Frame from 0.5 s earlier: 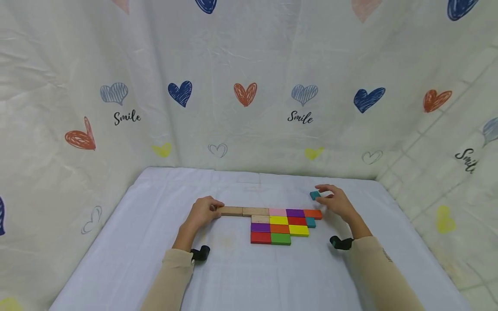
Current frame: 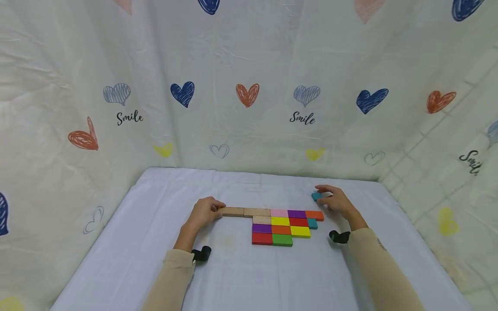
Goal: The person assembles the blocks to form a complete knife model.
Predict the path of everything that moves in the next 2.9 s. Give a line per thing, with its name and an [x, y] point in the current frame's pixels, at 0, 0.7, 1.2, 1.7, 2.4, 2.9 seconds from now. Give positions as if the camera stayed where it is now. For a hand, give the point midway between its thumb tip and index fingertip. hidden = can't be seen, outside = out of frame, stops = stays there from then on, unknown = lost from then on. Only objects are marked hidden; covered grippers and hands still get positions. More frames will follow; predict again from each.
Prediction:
small teal square block: [317, 196] [321, 198] [325, 209] [316, 226] [302, 238] [300, 242]
right hand: [324, 195] [327, 199] [330, 210] [321, 228] [307, 241] [306, 243]

